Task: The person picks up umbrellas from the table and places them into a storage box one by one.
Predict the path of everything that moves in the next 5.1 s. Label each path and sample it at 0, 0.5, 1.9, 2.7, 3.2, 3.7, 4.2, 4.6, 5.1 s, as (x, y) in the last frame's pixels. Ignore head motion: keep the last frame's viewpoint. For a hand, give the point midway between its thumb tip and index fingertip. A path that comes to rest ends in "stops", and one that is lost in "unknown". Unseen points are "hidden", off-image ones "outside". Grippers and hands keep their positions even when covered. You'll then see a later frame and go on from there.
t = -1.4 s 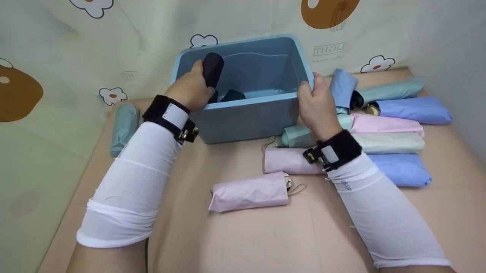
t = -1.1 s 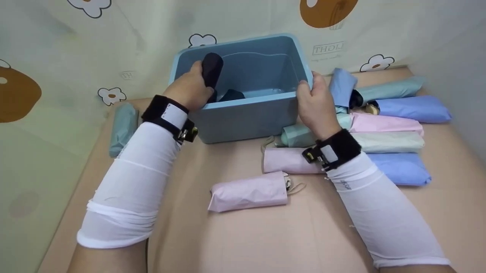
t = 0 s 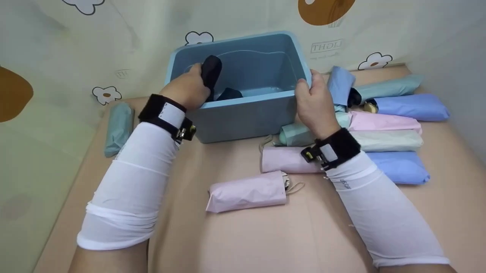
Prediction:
black folded umbrella: (209, 78) (211, 81) (219, 94) stops
left hand: (198, 76) (199, 78) (208, 93) (213, 97) (212, 95) (212, 89) (211, 85) (207, 79) (207, 87)

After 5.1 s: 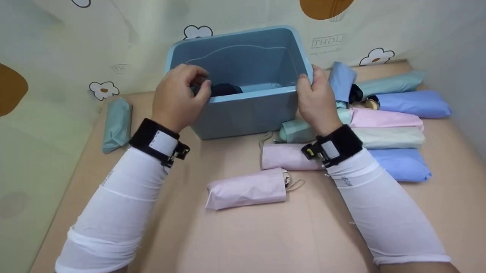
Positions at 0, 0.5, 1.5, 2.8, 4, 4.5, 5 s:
pale pink folded umbrella: (248, 189) (248, 189) (248, 189) (251, 187) (251, 184) (228, 104) (192, 56)
left hand: (206, 82) (222, 100) (256, 170) (259, 182) (252, 184) (229, 94) (182, 42)

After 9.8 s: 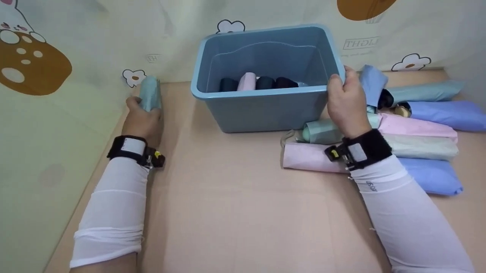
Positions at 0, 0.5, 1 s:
mint green folded umbrella: (150, 102) (170, 58) (212, 54)
left hand: (145, 105) (164, 66) (201, 60)

